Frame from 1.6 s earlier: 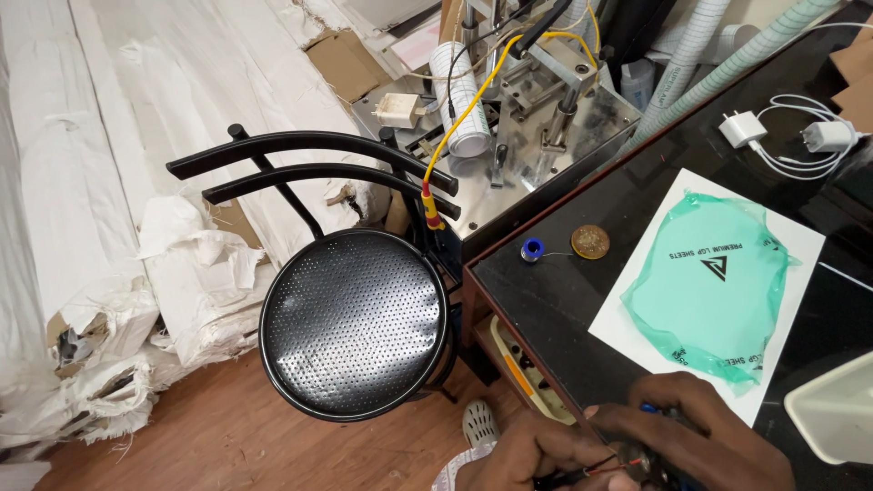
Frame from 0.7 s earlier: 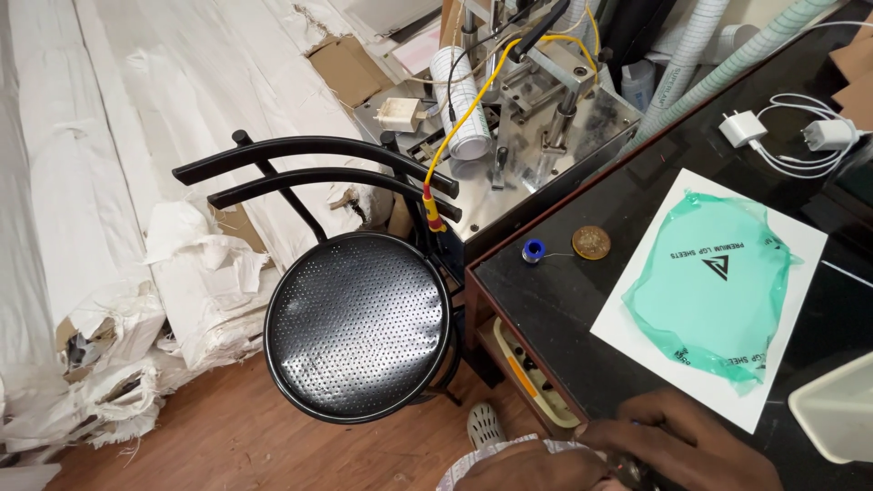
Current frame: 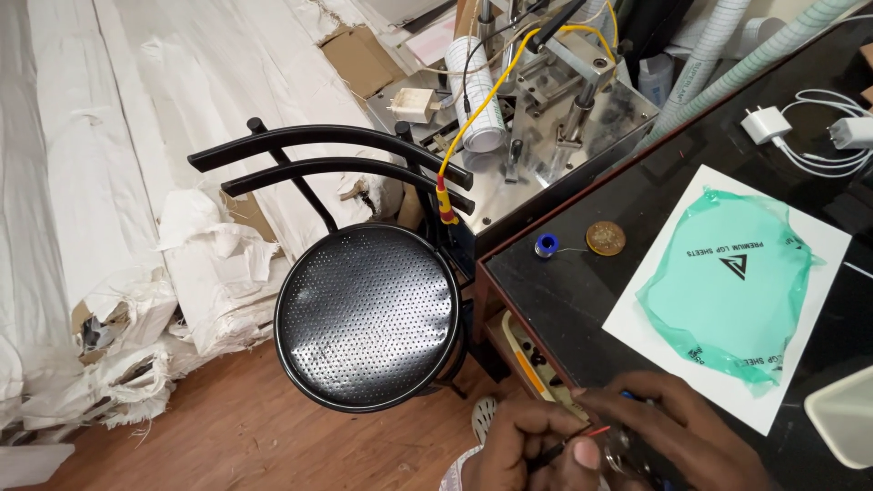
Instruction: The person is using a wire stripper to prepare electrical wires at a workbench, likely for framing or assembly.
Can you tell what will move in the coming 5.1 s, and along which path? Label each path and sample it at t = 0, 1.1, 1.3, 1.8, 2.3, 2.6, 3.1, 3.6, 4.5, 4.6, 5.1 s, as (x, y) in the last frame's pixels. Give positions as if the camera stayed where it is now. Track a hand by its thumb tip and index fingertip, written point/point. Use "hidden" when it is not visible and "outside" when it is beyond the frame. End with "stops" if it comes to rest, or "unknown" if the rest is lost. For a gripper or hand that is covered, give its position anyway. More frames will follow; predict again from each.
blue-handled wire stripper: (625, 457) (647, 463) (648, 468) (645, 460) (614, 452) (624, 444) (623, 444) (625, 449) (628, 448) (650, 445) (610, 397)
black connector with short leads: (566, 443) (587, 455) (582, 463) (564, 468) (546, 440) (544, 448) (541, 448) (542, 451) (526, 442) (503, 430) (561, 405)
left hand: (581, 429)/(563, 421) (612, 439)/(585, 442) (612, 455)/(585, 447) (618, 459)/(581, 453) (567, 418)/(553, 410) (579, 425)/(566, 421) (577, 424)/(569, 430) (579, 425)/(566, 428) (573, 432)/(557, 427) (545, 403)/(533, 405) (552, 405)/(551, 403)
right hand: (609, 453)/(592, 399) (618, 455)/(601, 412) (622, 465)/(601, 423) (650, 426)/(623, 401) (604, 458)/(591, 395) (600, 456)/(591, 384) (596, 457)/(592, 393) (604, 452)/(592, 398) (608, 448)/(596, 399) (611, 442)/(601, 397) (595, 404)/(571, 387)

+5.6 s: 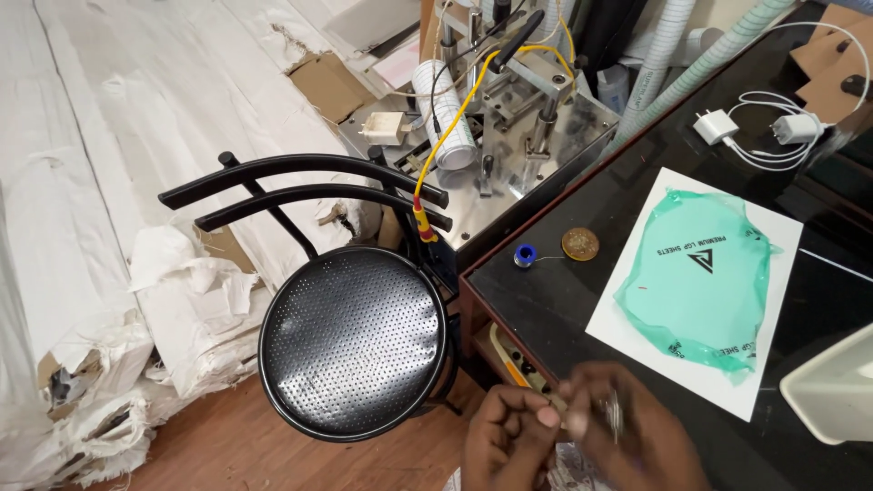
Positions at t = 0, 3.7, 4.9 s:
blue-handled wire stripper: (612, 416) hidden (680, 464)
cream tape dispenser: (835, 390) outside outside
left hand: (554, 414)/(542, 410) outside/(864, 390) outside
right hand: (574, 414)/(578, 394) outside outside

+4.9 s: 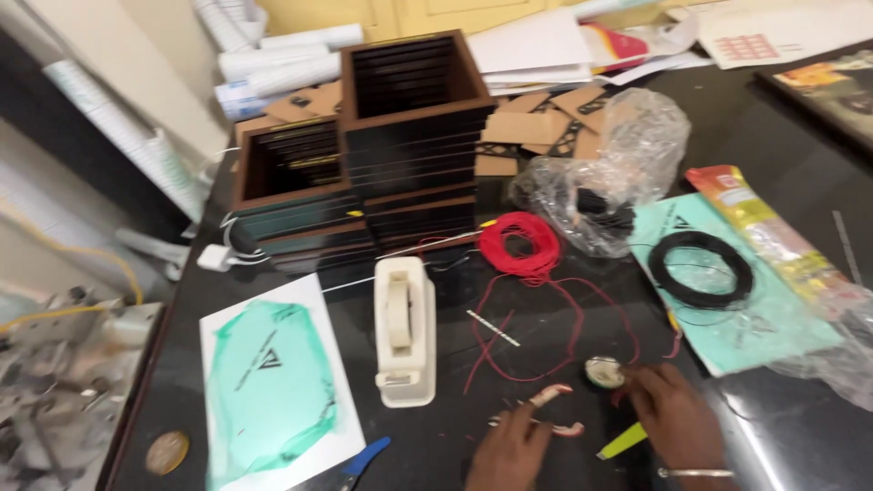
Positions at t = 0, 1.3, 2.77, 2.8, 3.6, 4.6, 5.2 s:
red and black wire length: hidden (451, 393) outside outside outside outside outside
left hand: (531, 438)/(539, 422) (467, 438)/(458, 412) outside outside outside outside outside
right hand: (630, 390)/(625, 373) (482, 392)/(481, 381) (423, 486)/(409, 479) (419, 486)/(404, 479) (317, 455)/(317, 442) outside outside/(332, 436)

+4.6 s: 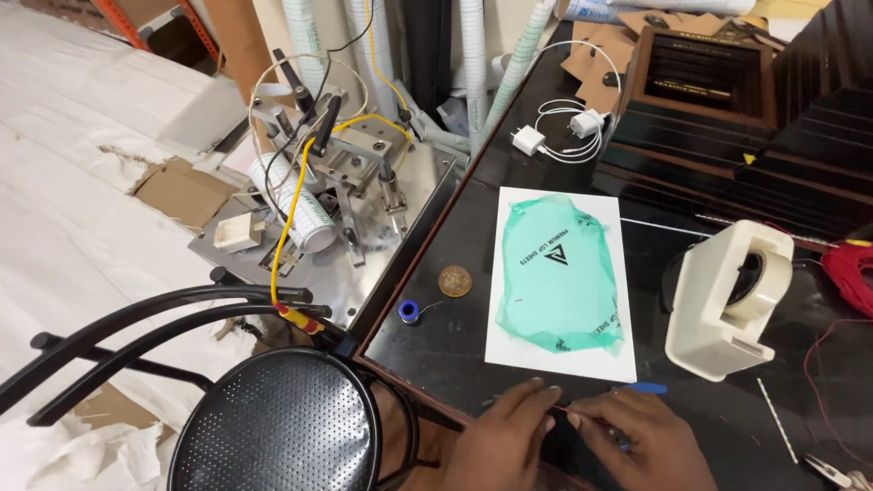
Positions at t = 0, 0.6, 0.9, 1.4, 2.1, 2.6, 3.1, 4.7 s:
blue-handled wire stripper: (621, 436) (621, 436) (611, 434) (607, 443) (601, 432) (591, 437) (590, 438) (728, 451)
red and black wire length: (562, 408) (562, 398) (561, 387) (571, 372) (594, 378) (601, 392) (602, 392) (578, 387)
left hand: (548, 423)/(554, 394) (528, 407)/(522, 409) (527, 397)/(522, 399) (548, 391)/(550, 393) (563, 405)/(552, 410) (564, 414)/(552, 415) (565, 417)/(551, 419) (683, 393)/(674, 394)
right hand: (573, 422)/(574, 404) (623, 463)/(630, 385) (613, 478)/(603, 401) (606, 460)/(594, 420) (589, 443)/(580, 383) (592, 441)/(574, 371) (595, 456)/(569, 388) (708, 455)/(723, 423)

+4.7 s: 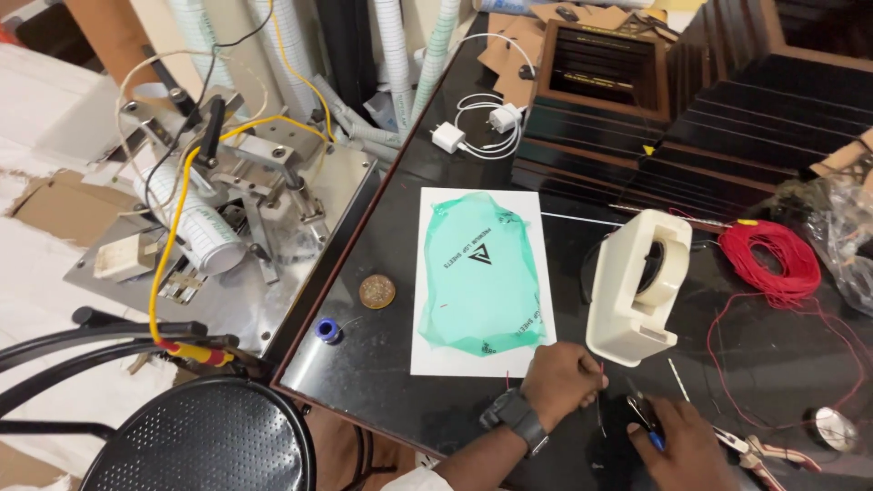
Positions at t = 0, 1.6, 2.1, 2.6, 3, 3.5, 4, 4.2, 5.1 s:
blue-handled wire stripper: (648, 423) hidden hidden hidden hidden outside stops
red and black wire length: (509, 381) hidden hidden (505, 418) (524, 430) (511, 435) (509, 439) (508, 441) (504, 434)
short red and black wire offcut: (600, 389) hidden hidden hidden hidden hidden hidden hidden (585, 416)

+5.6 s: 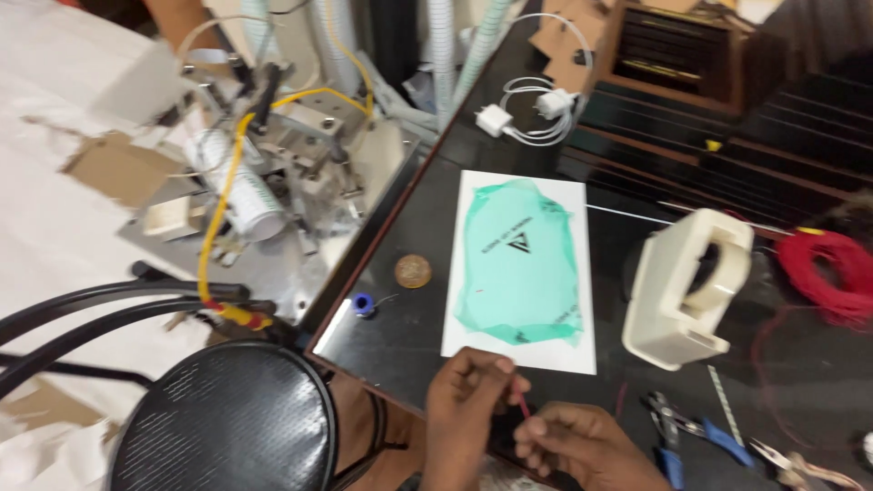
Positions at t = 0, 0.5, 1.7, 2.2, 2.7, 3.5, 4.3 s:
blue-handled wire stripper: (678, 432) (685, 449) (608, 443) (613, 446) (617, 452) (643, 460) (614, 487)
red and black wire length: (524, 405) (500, 381) (558, 412) (545, 422) (532, 414) (543, 436) hidden
left hand: (504, 363)/(509, 369) (496, 362)/(507, 369) (567, 407)/(557, 408) (566, 407)/(549, 411) (571, 414)/(559, 413) (580, 431)/(554, 438) (583, 475)/outside
right hand: (541, 426)/(532, 438) (678, 468)/(700, 414) (593, 443)/(606, 402) (597, 445)/(601, 405) (599, 449)/(602, 410) (602, 446)/(604, 422) (614, 479)/(600, 480)

